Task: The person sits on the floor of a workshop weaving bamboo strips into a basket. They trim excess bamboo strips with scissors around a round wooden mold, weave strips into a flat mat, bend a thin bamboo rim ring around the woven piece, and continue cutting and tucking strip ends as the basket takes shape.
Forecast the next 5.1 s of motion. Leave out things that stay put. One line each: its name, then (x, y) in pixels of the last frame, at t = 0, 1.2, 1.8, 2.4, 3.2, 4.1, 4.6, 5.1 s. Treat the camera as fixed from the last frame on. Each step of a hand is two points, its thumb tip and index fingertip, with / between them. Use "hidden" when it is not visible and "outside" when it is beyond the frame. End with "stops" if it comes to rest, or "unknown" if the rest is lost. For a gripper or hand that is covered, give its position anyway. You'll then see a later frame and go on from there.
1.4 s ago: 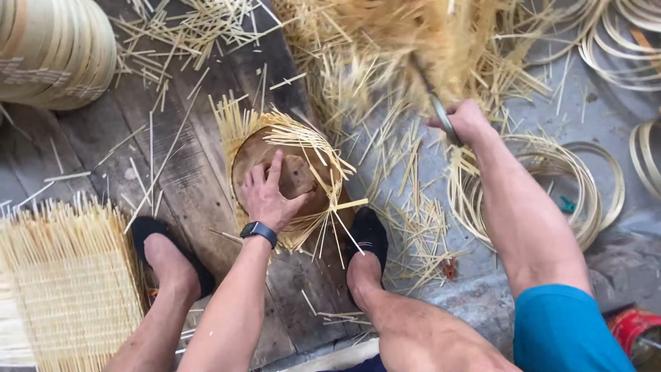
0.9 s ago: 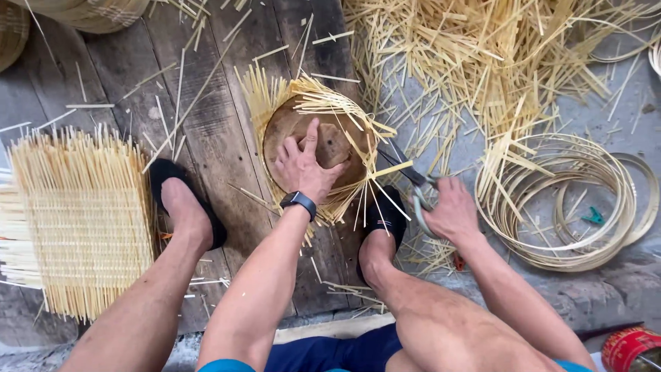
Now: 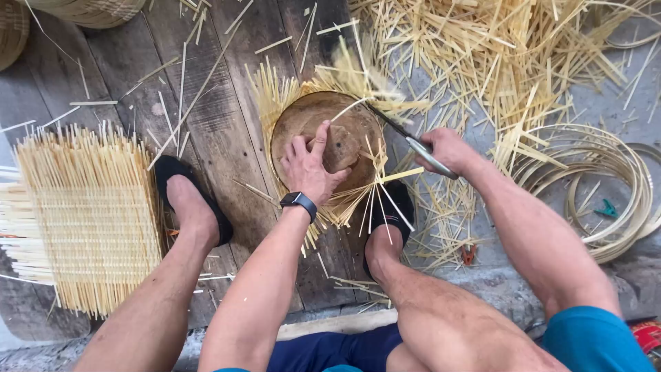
dark-bladed scissors with gray-green handles: (410, 139) (407, 127) (400, 128) (385, 124) (386, 132) (381, 128) (370, 126) (366, 122)
round wooden mold: (326, 145) (330, 149) (326, 152) (330, 159) (327, 162) (329, 168) (328, 171) (321, 165)
round woven bamboo tray: (326, 147) (330, 151) (324, 154) (328, 160) (326, 162) (328, 168) (327, 171) (321, 165)
left hand: (347, 175)/(327, 121) (342, 187)/(338, 131) (365, 173)/(334, 134) (354, 191)/(346, 152) (351, 178)/(296, 136) (336, 191)/(316, 131) (327, 199)/(330, 137) (351, 182)/(331, 140)
right hand: (422, 162)/(426, 157) (428, 138)/(432, 132) (405, 140)/(426, 126) (408, 137)/(415, 123) (403, 142)/(420, 126) (402, 141)/(417, 138) (395, 137)/(410, 126) (393, 132)/(405, 124)

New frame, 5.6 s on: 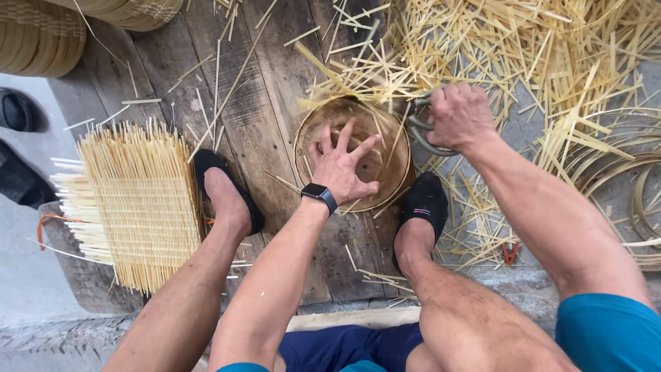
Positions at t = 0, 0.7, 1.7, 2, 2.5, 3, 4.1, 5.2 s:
dark-bladed scissors with gray-green handles: (410, 105) (427, 116) (438, 89) (414, 111) (519, 97) stops
round wooden mold: (352, 153) (351, 153) (353, 155) (355, 155) (356, 159) (367, 152) (367, 152) (355, 144)
round woven bamboo tray: (352, 153) (351, 153) (353, 155) (355, 155) (356, 159) (367, 152) (367, 152) (356, 144)
left hand: (372, 191)/(378, 140) (374, 186)/(376, 134) (363, 182)/(373, 128) (357, 191)/(383, 141) (327, 105)/(315, 98) (374, 98)/(362, 93) (312, 155)/(310, 151) (351, 201)/(341, 181)
right hand: (439, 112)/(449, 106) (447, 125)/(467, 115) (454, 112)/(470, 117) (438, 118)/(452, 117) (495, 141)/(517, 134) (416, 136)/(423, 140) (425, 152)/(423, 151) (397, 168)/(436, 114)

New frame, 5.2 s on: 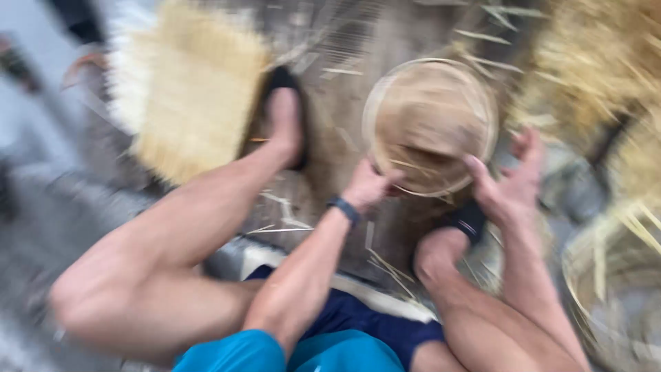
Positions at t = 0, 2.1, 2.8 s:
round wooden mold: (432, 126) (553, 170) (607, 166)
round woven bamboo tray: (429, 127) (411, 102) (411, 102)
left hand: (402, 174)/(396, 154) (222, 185)/(230, 197) (338, 87)/(322, 84)
right hand: (467, 162)/(524, 133) (606, 181)/(565, 128) outside/(654, 146)

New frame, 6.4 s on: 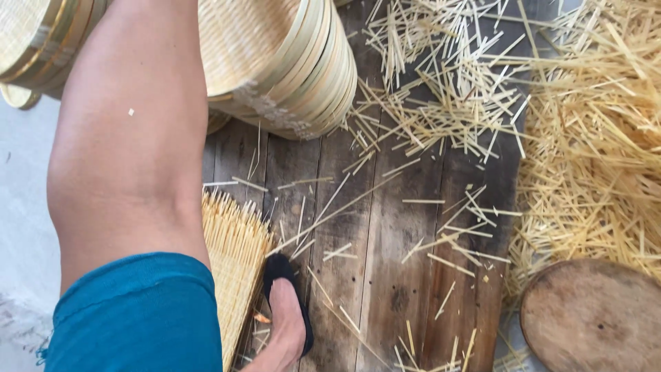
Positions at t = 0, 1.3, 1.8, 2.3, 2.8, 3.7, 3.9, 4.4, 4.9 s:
round wooden mold: (597, 322) (597, 322) (597, 322) (597, 322) (597, 322) (597, 322) (597, 322) (620, 267) (415, 247)
silver scissors with light gray handles: hidden outside outside (494, 300) (427, 319) (487, 323) (499, 356) (537, 351) (537, 351)
square woven bamboo mat: (229, 263) (229, 263) (229, 263) (229, 263) (229, 263) (229, 263) (229, 263) (229, 263) (214, 230)

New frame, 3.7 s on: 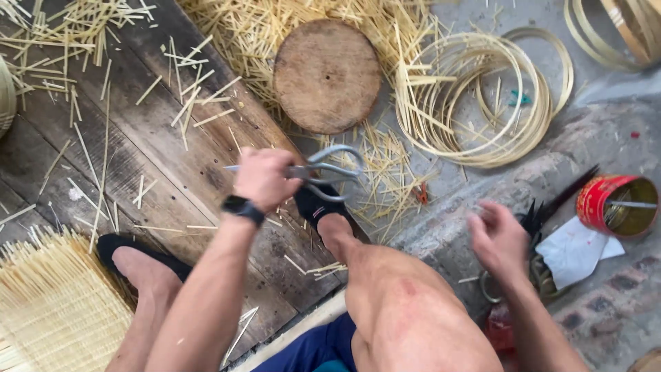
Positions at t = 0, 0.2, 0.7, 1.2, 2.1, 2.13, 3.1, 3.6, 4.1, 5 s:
round wooden mold: (326, 76) (326, 76) (301, 45) (221, 163) (213, 157) (213, 157) hidden hidden hidden hidden
silver scissors with light gray handles: (297, 172) (333, 181) (330, 167) stops
square woven bamboo mat: (57, 310) (57, 310) (57, 310) (26, 332) (20, 335) (20, 334) (193, 184) (192, 173) (193, 164) (199, 161)
left hand: (298, 178)/(295, 172) (331, 190)/(333, 178) (306, 197)/(311, 180) (115, 310)/(97, 316) (117, 305)/(94, 311) (117, 304)/(94, 311) (233, 223)/(200, 206) (212, 204)/(166, 194) (250, 218)/(231, 169) (253, 218)/(234, 168)
right hand: (467, 217)/(480, 202) (381, 118)/(391, 116) (326, 61)/(334, 64) (266, 170)/(266, 175) (287, 154)/(282, 154) (287, 154)/(282, 155) (277, 150)/(279, 139) (259, 168)/(254, 136) (388, 124)/(398, 114) (506, 13)/(528, 13)

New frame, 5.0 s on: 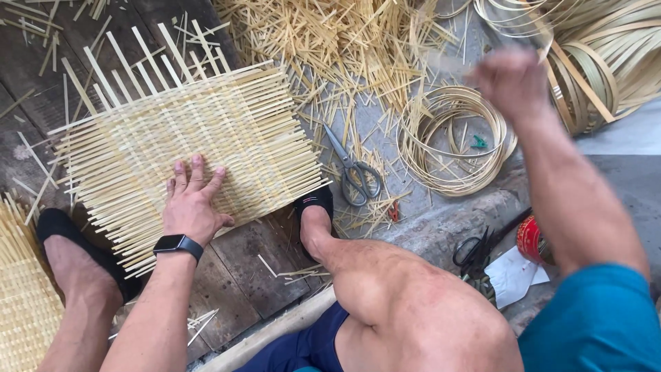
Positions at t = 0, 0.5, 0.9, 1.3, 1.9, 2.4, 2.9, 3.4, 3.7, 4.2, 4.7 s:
square woven bamboo mat: (191, 155) (204, 159) stops
thin bamboo rim ring: (465, 52) (320, 54) (272, 186) (273, 232) (193, 151) (188, 145) (201, 162) (209, 158) (216, 161) (214, 163) (207, 155)
left hand: (234, 223)/(224, 168) (221, 165)/(201, 130) (156, 167)/(191, 160) (88, 151)/(156, 209) (53, 153)/(90, 167) (98, 169)/(104, 167) (141, 194)/(131, 187) (155, 196)/(143, 186) (159, 193)/(150, 190) (150, 187)/(143, 189) (149, 187)/(140, 189)
right hand: (472, 78)/(486, 82) outside/(455, 17) (205, 140)/(207, 105) (177, 190)/(180, 188) (274, 65)/(266, 92) (252, 115)/(255, 106) (250, 131)/(250, 120) (258, 123)/(263, 120) (261, 122)/(266, 118) (261, 124)/(265, 120) (255, 118)/(260, 114)

